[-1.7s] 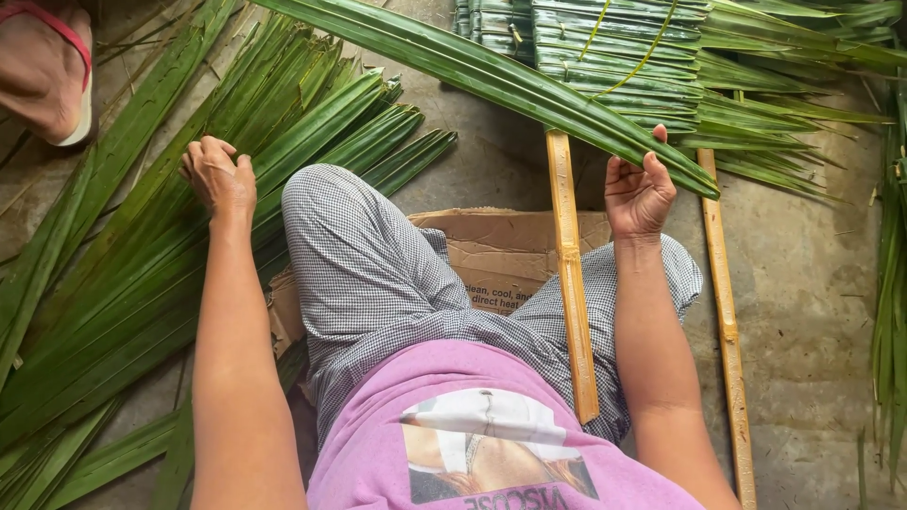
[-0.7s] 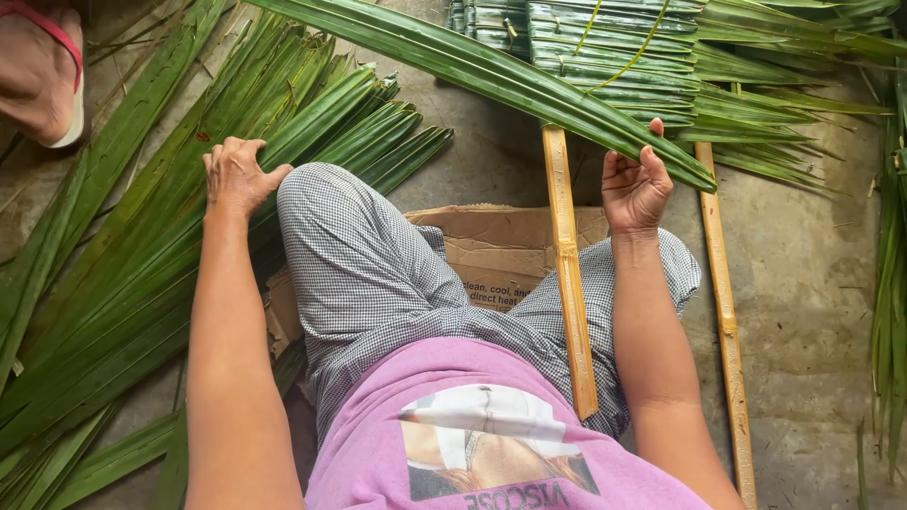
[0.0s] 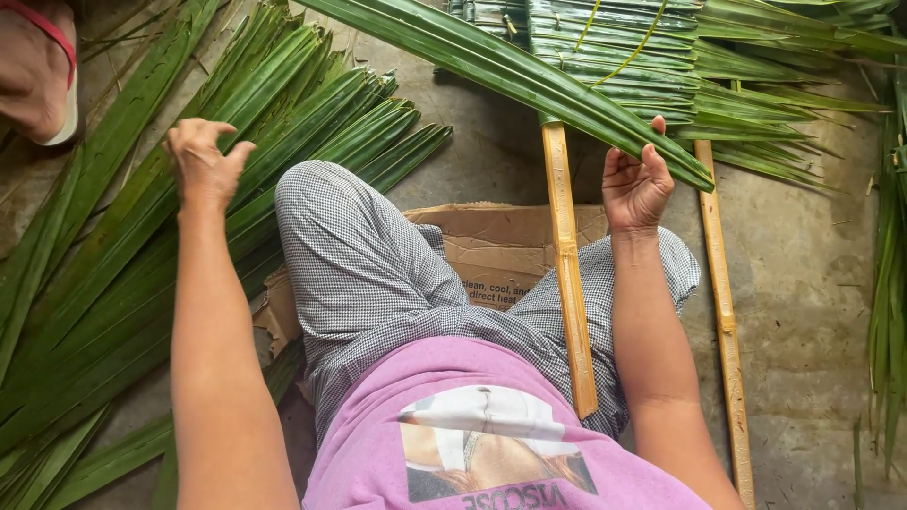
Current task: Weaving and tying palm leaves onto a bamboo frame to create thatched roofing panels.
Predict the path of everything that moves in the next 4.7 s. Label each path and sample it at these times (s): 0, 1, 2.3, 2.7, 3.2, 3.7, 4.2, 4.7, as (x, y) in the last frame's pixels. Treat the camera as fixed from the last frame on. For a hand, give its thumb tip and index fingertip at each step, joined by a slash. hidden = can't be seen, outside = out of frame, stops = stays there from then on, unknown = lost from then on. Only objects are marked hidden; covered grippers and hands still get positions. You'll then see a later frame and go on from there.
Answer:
long green palm leaf: (493, 68) (486, 64) (466, 83) (470, 81) (457, 82) (548, 127) (444, 164) (432, 172)
green palm leaf with torn edge: (177, 191) (193, 173) (333, 124) (532, 102) (508, 113) (556, 83) (475, 132) (469, 131)
left hand: (249, 147)/(233, 138) (237, 130)/(241, 133) (422, 99)/(445, 77) (646, 139)/(681, 108) (553, 145)/(568, 88) (547, 80)/(590, 41) (574, 141)/(587, 83) (550, 136)/(569, 99)
right hand: (646, 147)/(663, 115) (651, 144)/(662, 118) (650, 148)/(661, 114) (648, 154)/(661, 114) (659, 153)/(664, 114) (689, 143)/(683, 119) (677, 142)/(662, 147) (665, 143)/(655, 150)

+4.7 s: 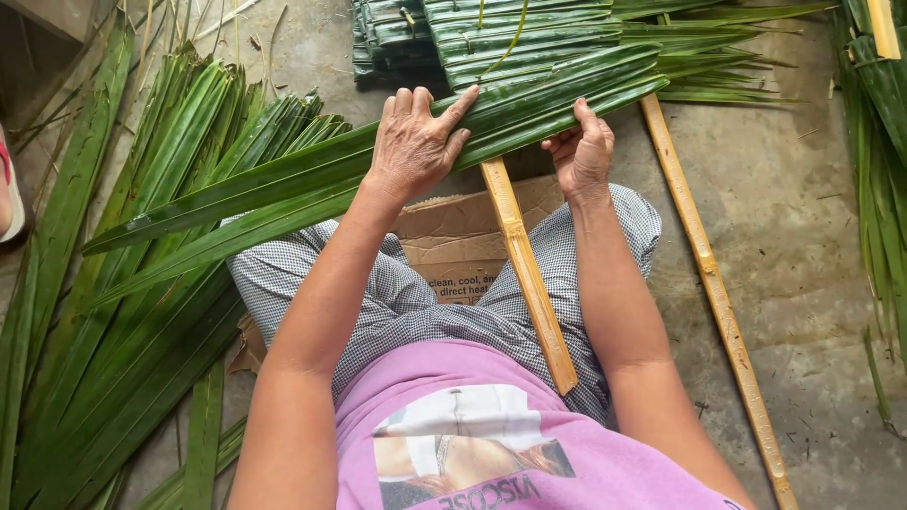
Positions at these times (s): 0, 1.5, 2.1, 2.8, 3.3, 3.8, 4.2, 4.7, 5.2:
long green palm leaf: (361, 191) (387, 187) (387, 190) (389, 189) (388, 191) (377, 199) (425, 219) (362, 199) (362, 199)
green palm leaf with torn edge: (376, 146) (386, 163) (387, 166) (387, 165) (387, 166) (380, 169) (385, 172) (389, 175) (391, 161)
left hand: (466, 125)/(472, 84) (492, 172)/(479, 119) (492, 174)/(475, 120) (463, 150)/(453, 132) (455, 150)/(444, 146) (474, 151)/(455, 126) (471, 149)/(461, 123) (469, 151)/(471, 127) (461, 148)/(459, 125)
right hand: (582, 102)/(573, 111) (605, 119)/(608, 136) (527, 126)/(531, 137) (520, 127)/(525, 138) (521, 130)/(527, 140) (524, 131)/(530, 147) (538, 173)/(535, 190) (545, 181)/(544, 158) (467, 168)/(476, 137)

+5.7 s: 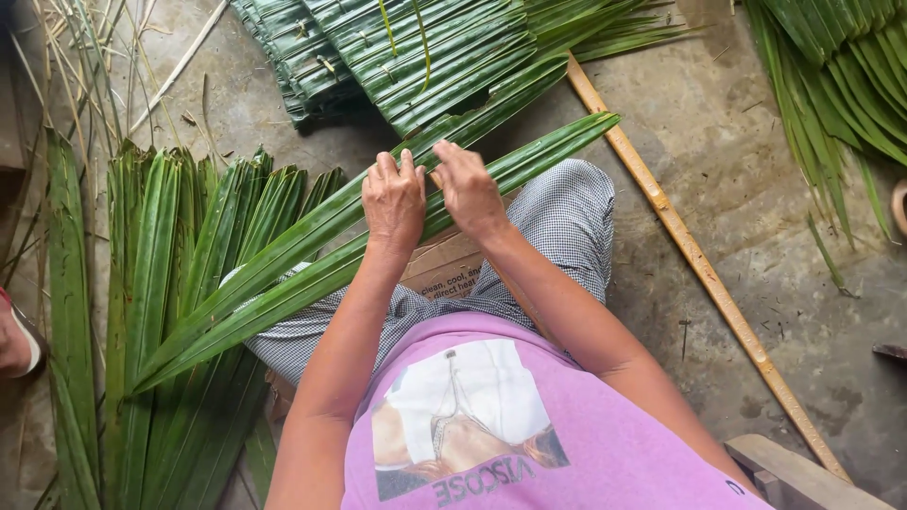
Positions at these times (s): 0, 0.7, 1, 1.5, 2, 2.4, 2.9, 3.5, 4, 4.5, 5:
green palm leaf with torn edge: (357, 195) (360, 199) (361, 211) (398, 173) (473, 120) (490, 110) (492, 130) (488, 117) (489, 108) stops
left hand: (420, 167)/(405, 151) (420, 163)/(399, 164) (427, 149)/(406, 176) (428, 143)/(423, 147) (422, 143)/(419, 145) (422, 146)/(423, 148) (396, 146)/(410, 139) (396, 153)/(412, 148) (390, 146)/(409, 154) (395, 148)/(413, 158) (388, 138)/(405, 147)
right hand: (436, 166)/(431, 144) (437, 133)/(454, 133) (437, 135)/(454, 135) (434, 137)/(451, 138) (503, 98)/(511, 114) (536, 67)/(530, 86) (518, 96)/(520, 114) (517, 89)/(510, 110) (509, 79)/(498, 91) (498, 73)/(500, 85) (485, 70)/(482, 89)

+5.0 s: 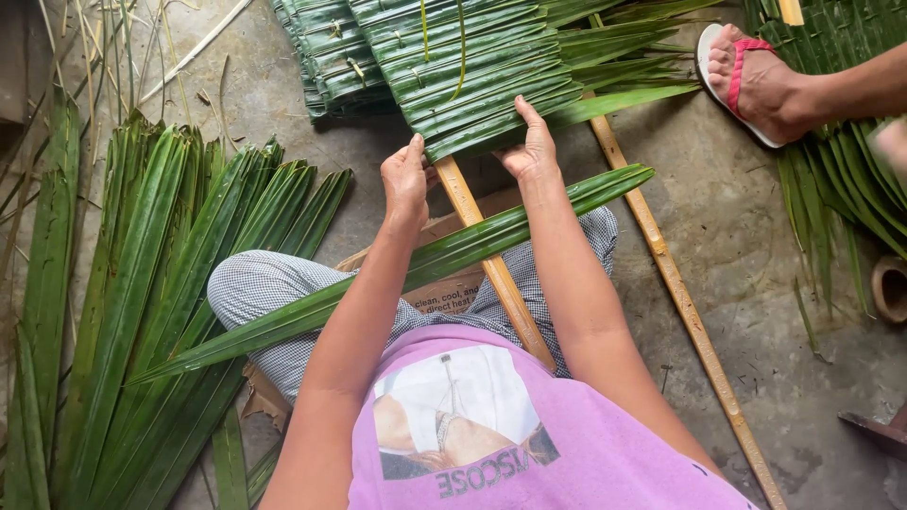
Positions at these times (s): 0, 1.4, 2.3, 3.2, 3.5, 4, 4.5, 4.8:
long green palm leaf: (414, 264) (385, 287) (343, 251) (356, 217) (355, 219) (362, 219) (380, 219) (403, 206)
left hand: (417, 136)/(432, 147) (467, 268)/(465, 241) (401, 248)/(401, 218) (407, 216)/(410, 184) (411, 216)/(413, 184) (429, 201)/(414, 187) (458, 175)/(444, 201) (454, 174)/(456, 180)
right hand: (521, 86)/(513, 103) (545, 221)/(534, 230) (517, 179)/(518, 187) (485, 156)/(495, 172) (481, 154)/(491, 168) (484, 156)/(488, 169) (477, 164)/(484, 178) (479, 162)/(486, 178)

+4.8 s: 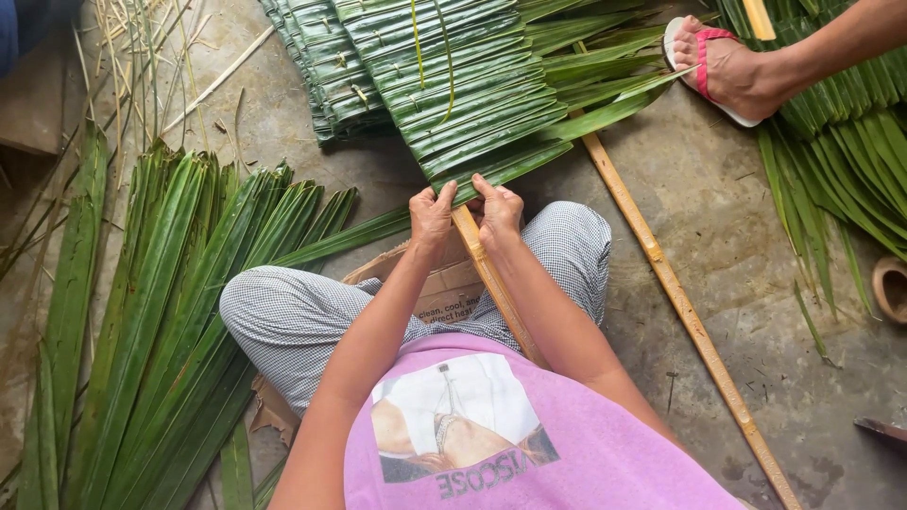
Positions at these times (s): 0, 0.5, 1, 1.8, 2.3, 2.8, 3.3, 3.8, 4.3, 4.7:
long green palm leaf: (404, 217) (479, 181) (544, 162) (538, 166) (540, 166) (533, 157) (534, 156) (527, 154) stops
left hand: (452, 184)/(454, 190) (456, 180)/(456, 186) (453, 180)/(454, 183) (434, 179)/(445, 171) (435, 179)/(440, 165) (410, 166)/(434, 177) (418, 159)/(434, 171) (419, 161)/(435, 173) stops
right hand: (476, 172)/(483, 188) (521, 152)/(511, 170) (579, 126)/(566, 144) (526, 150)/(527, 167) (528, 150)/(527, 166) (523, 142)/(529, 159) (527, 148)/(530, 164) (527, 142)/(531, 158) (526, 140)/(530, 156) (529, 117)/(521, 141)

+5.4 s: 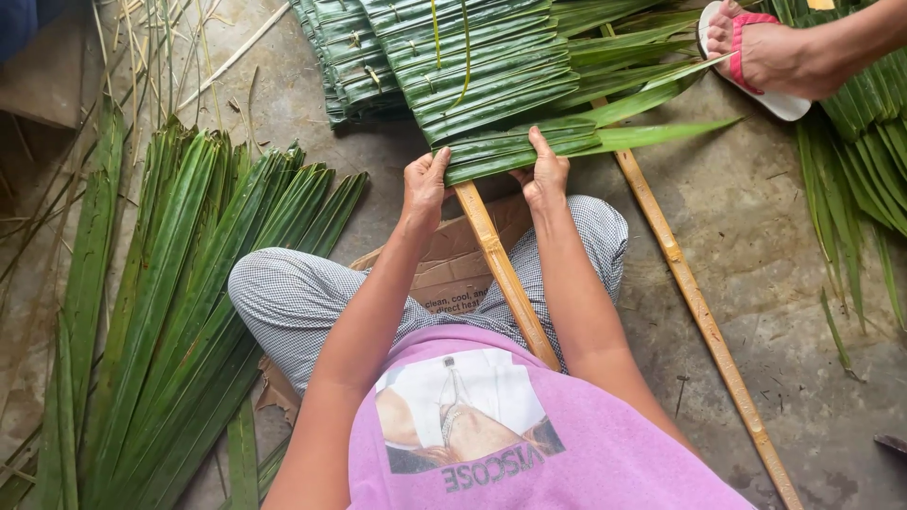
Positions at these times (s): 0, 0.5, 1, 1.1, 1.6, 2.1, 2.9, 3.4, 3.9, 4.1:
long green palm leaf: (546, 149) (543, 135) (543, 134) (536, 136) (532, 137) (525, 140) (518, 139) stops
green palm leaf with torn edge: (519, 139) (514, 128) (511, 130) (508, 130) stops
thin yellow-green tying strip: (468, 51) (468, 51) (468, 51) (468, 51) (468, 51) (468, 51) (468, 51) (436, 31) (441, 21) (414, 6)
left hand: (444, 148)/(452, 159) (438, 145)/(446, 154) (436, 145)/(443, 149) (422, 137)/(437, 150) (418, 138)/(432, 158) (410, 139)/(419, 153) (387, 126)/(382, 132) (405, 63)/(405, 61) (390, 49)/(395, 48) (406, 117)/(405, 111)
right hand: (537, 126)/(542, 140) (529, 108)/(537, 124) (527, 107)/(529, 127) (525, 118)/(526, 133) (522, 121)/(524, 139) (467, 121)/(475, 146) (442, 128)/(455, 138) (447, 133)/(449, 137) (451, 131)/(451, 137) (453, 128)/(452, 133)

